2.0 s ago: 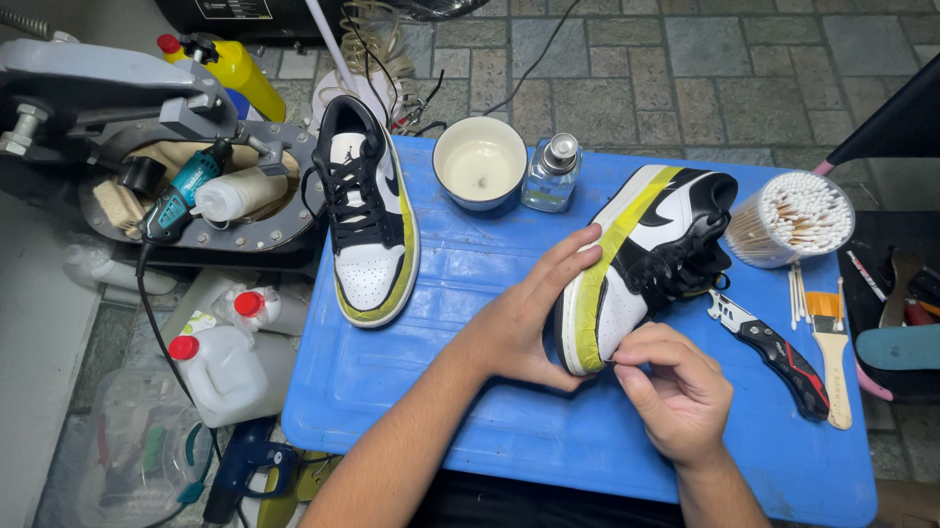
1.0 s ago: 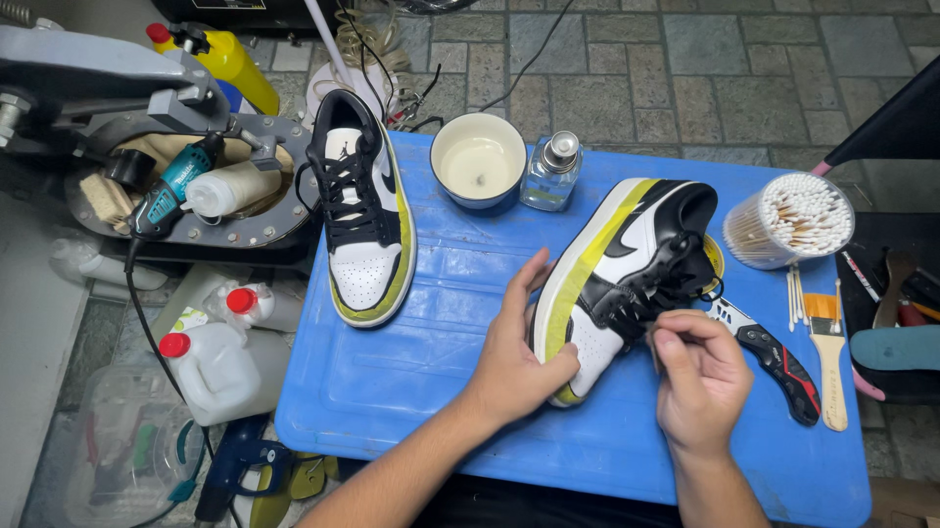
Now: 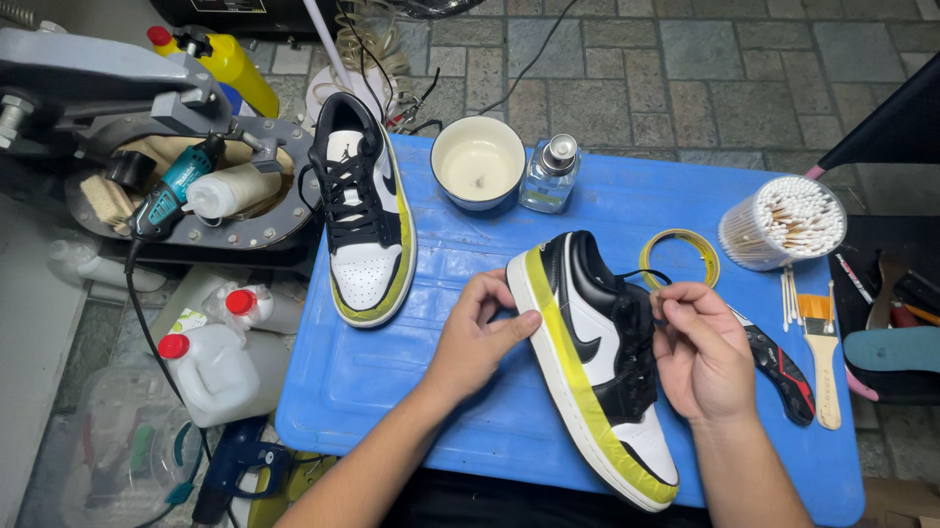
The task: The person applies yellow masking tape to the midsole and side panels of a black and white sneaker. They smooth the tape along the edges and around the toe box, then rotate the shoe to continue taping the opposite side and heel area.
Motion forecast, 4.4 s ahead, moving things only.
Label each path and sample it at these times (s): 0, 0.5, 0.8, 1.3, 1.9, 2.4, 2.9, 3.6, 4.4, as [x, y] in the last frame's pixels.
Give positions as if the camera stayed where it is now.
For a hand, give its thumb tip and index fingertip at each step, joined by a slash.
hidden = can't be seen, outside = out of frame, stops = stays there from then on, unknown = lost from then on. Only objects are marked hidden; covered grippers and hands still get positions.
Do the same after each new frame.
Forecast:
black and white sneaker with yellow tape: [595, 364] [565, 379] [569, 380] [595, 352] [563, 326] [561, 291] [554, 309] [587, 345] [565, 349]
small dark razor blade: [658, 296] [583, 273] [596, 270] [634, 268] [689, 276] [773, 239] [645, 269] [704, 286] [691, 314]
left hand: [531, 315]/[511, 295] [513, 349]/[490, 261] [523, 348]/[506, 266] [566, 285]/[518, 254] [515, 255]/[507, 232] [486, 245]/[470, 219] [500, 293]/[460, 246] [562, 370]/[582, 285] [438, 232]/[462, 209]
right hand: [676, 307]/[671, 293] [598, 278]/[592, 267] [604, 274]/[601, 266] [636, 276]/[654, 259] [703, 275]/[706, 252] [772, 251]/[792, 244] [656, 270]/[663, 258] [705, 291]/[713, 266] [702, 312]/[690, 307]

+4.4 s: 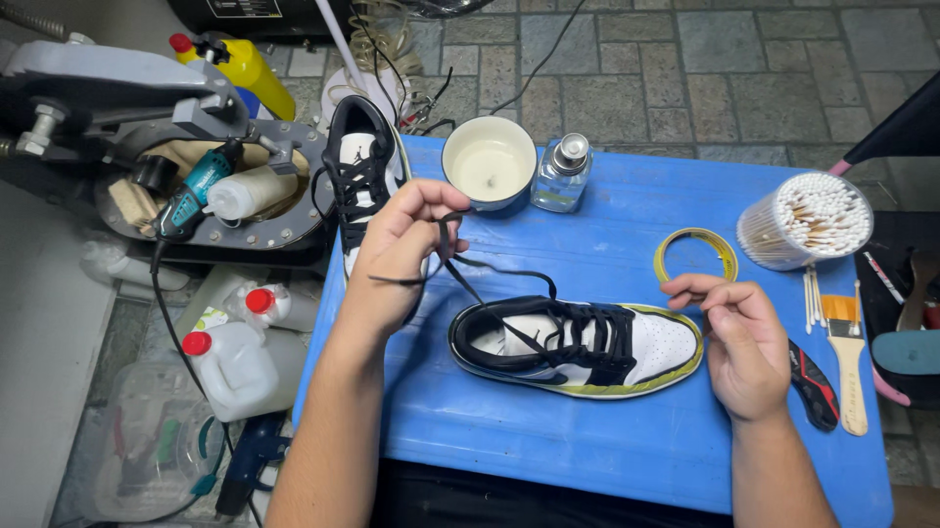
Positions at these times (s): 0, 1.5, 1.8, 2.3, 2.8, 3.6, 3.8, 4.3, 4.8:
left hand: [446, 229]/[470, 206] [499, 337]/[503, 328] [512, 391]/[514, 369] [488, 327]/[491, 327] [494, 392]/[510, 347] [483, 342]/[480, 330] [521, 301]/[499, 274] [501, 326]/[503, 327] [516, 321]/[521, 311]
right hand: [718, 311]/[705, 305] [651, 299]/[644, 292] [649, 299]/[641, 293] [651, 299]/[643, 294] [649, 301]/[641, 294] [648, 299]/[641, 292] [646, 299]/[639, 292] stops

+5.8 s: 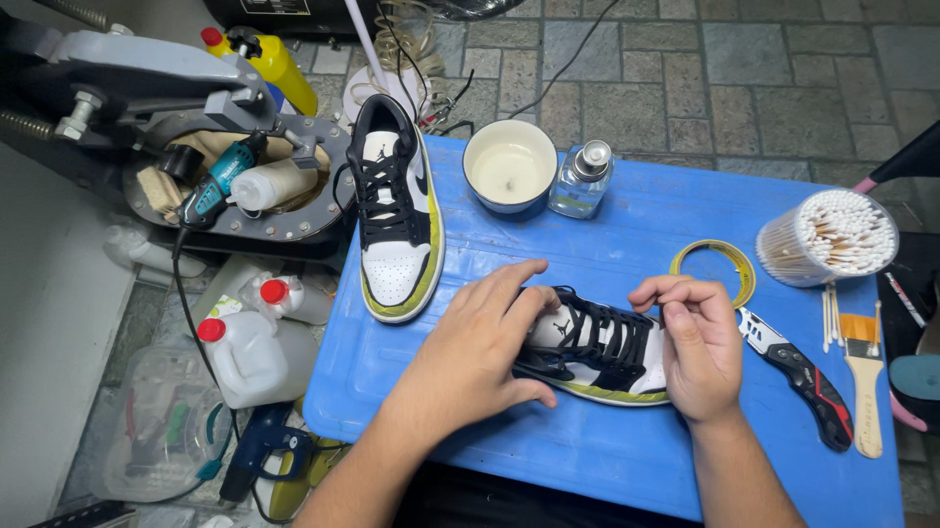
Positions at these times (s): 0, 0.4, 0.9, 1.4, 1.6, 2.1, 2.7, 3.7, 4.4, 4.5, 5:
black and white sneaker with yellow tape: [590, 346] [593, 327] [596, 307] [589, 287] [582, 278] [579, 270] [583, 269] stops
small dark razor blade: [661, 312] [705, 313] [690, 300] [691, 253] [661, 249] [554, 296] [556, 298] [571, 300] [568, 300] [571, 301] [585, 304]
left hand: [554, 406]/[549, 301] [575, 326]/[567, 249] [570, 286]/[552, 249] [545, 351]/[566, 264] [531, 334]/[563, 252] [540, 336]/[554, 243] stops
right hand: [674, 309]/[668, 300] [718, 306]/[720, 301] [693, 307]/[718, 294] [691, 258]/[720, 250] [659, 253]/[679, 245] [568, 300]/[571, 283] [571, 307]/[569, 289] [588, 306]/[588, 291] [584, 305]/[584, 291] [587, 305]/[586, 291] [604, 308]/[602, 294]

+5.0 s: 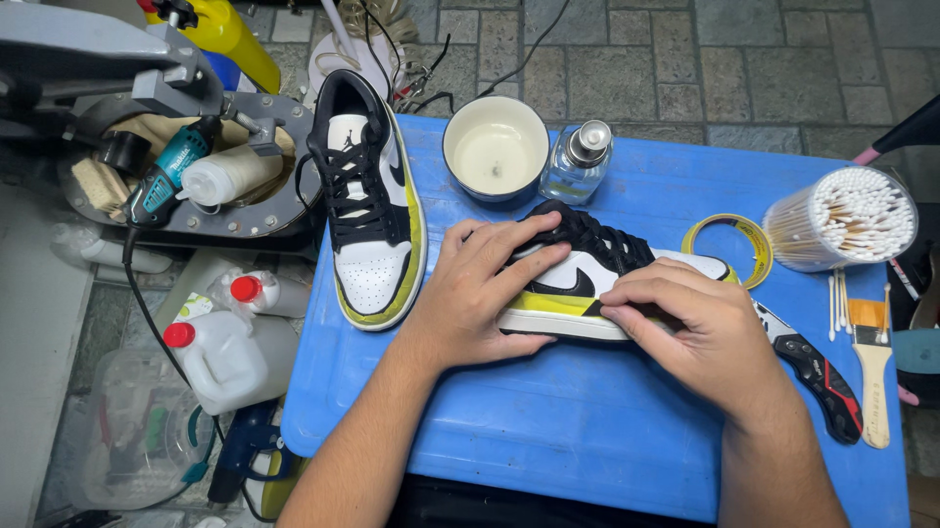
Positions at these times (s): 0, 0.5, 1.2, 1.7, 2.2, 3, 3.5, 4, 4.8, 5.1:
small dark razor blade: [593, 308] [597, 308] [612, 310] [627, 310] [628, 310] [635, 312] [621, 309] stops
right hand: [614, 312]/[612, 297] [616, 313]/[615, 298] [637, 317]/[633, 302] [649, 316]/[647, 300] [650, 311]/[648, 298] [659, 315]/[654, 303] [642, 311]/[638, 298] stops

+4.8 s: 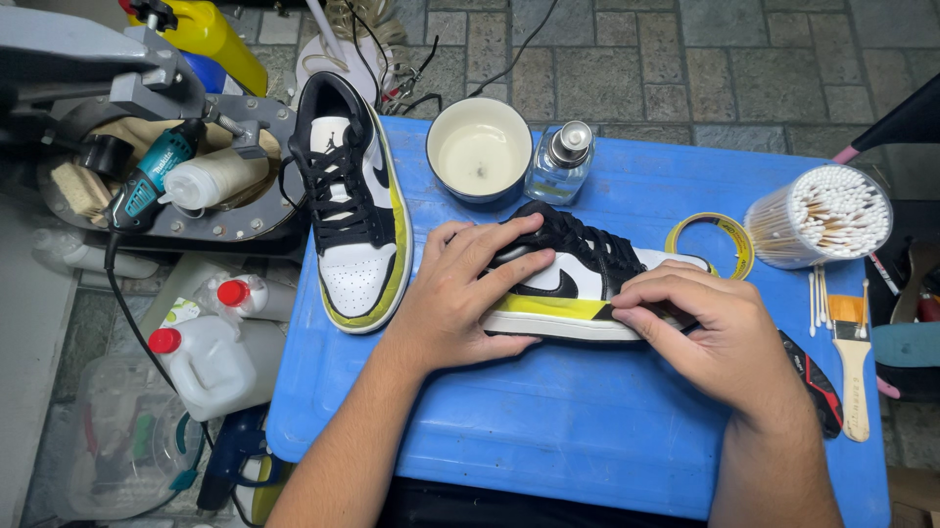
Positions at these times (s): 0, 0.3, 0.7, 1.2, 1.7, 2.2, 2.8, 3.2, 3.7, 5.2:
small dark razor blade: [605, 312] [604, 312] [605, 311] [606, 314] [538, 309] [530, 309] [542, 311] [549, 311] [568, 314] [560, 312]
left hand: [531, 343]/[548, 254] [530, 342]/[547, 255] [530, 342]/[547, 255] [530, 342]/[546, 255] [524, 346]/[536, 248] [524, 346]/[533, 249] [521, 349]/[533, 249] [522, 347]/[533, 249] [528, 340]/[532, 253] [529, 315]/[531, 251]
right hand: [626, 314]/[624, 301] [628, 316]/[623, 301] [626, 314]/[624, 301] [629, 317]/[624, 302] [552, 319]/[554, 302] [545, 322]/[544, 302] [557, 321]/[558, 301] [566, 322]/[566, 303] [584, 321]/[588, 302] [578, 319]/[581, 305]

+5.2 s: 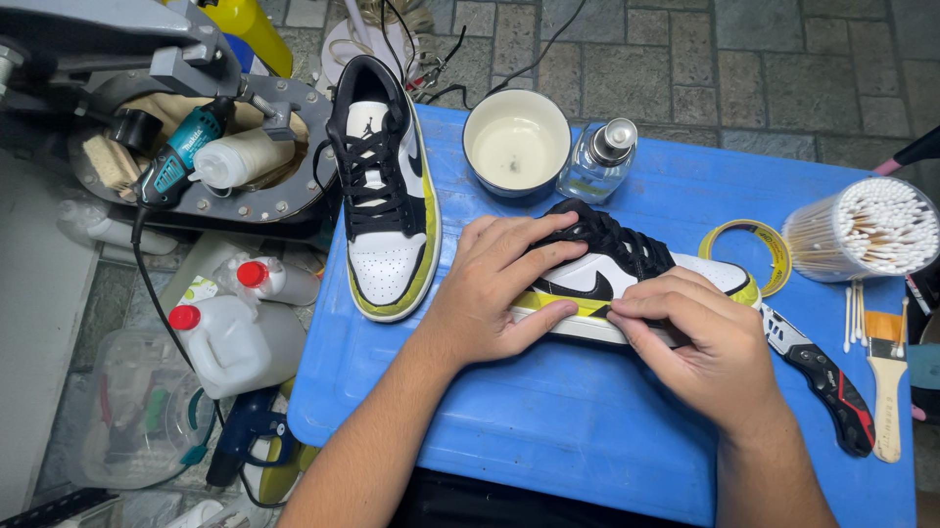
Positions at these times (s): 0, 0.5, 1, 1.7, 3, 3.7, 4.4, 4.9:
black and white sneaker with yellow tape: [609, 276] [607, 275] [608, 276] [607, 276] [628, 276] stops
left hand: [570, 313]/[577, 247] [567, 314]/[577, 246] [565, 307]/[577, 247] [563, 307]/[579, 247] [592, 346]/[622, 257] stops
right hand: [619, 319]/[624, 305] [615, 319]/[620, 305] [610, 320]/[615, 303] [612, 319]/[621, 304] [649, 318]/[658, 302] stops

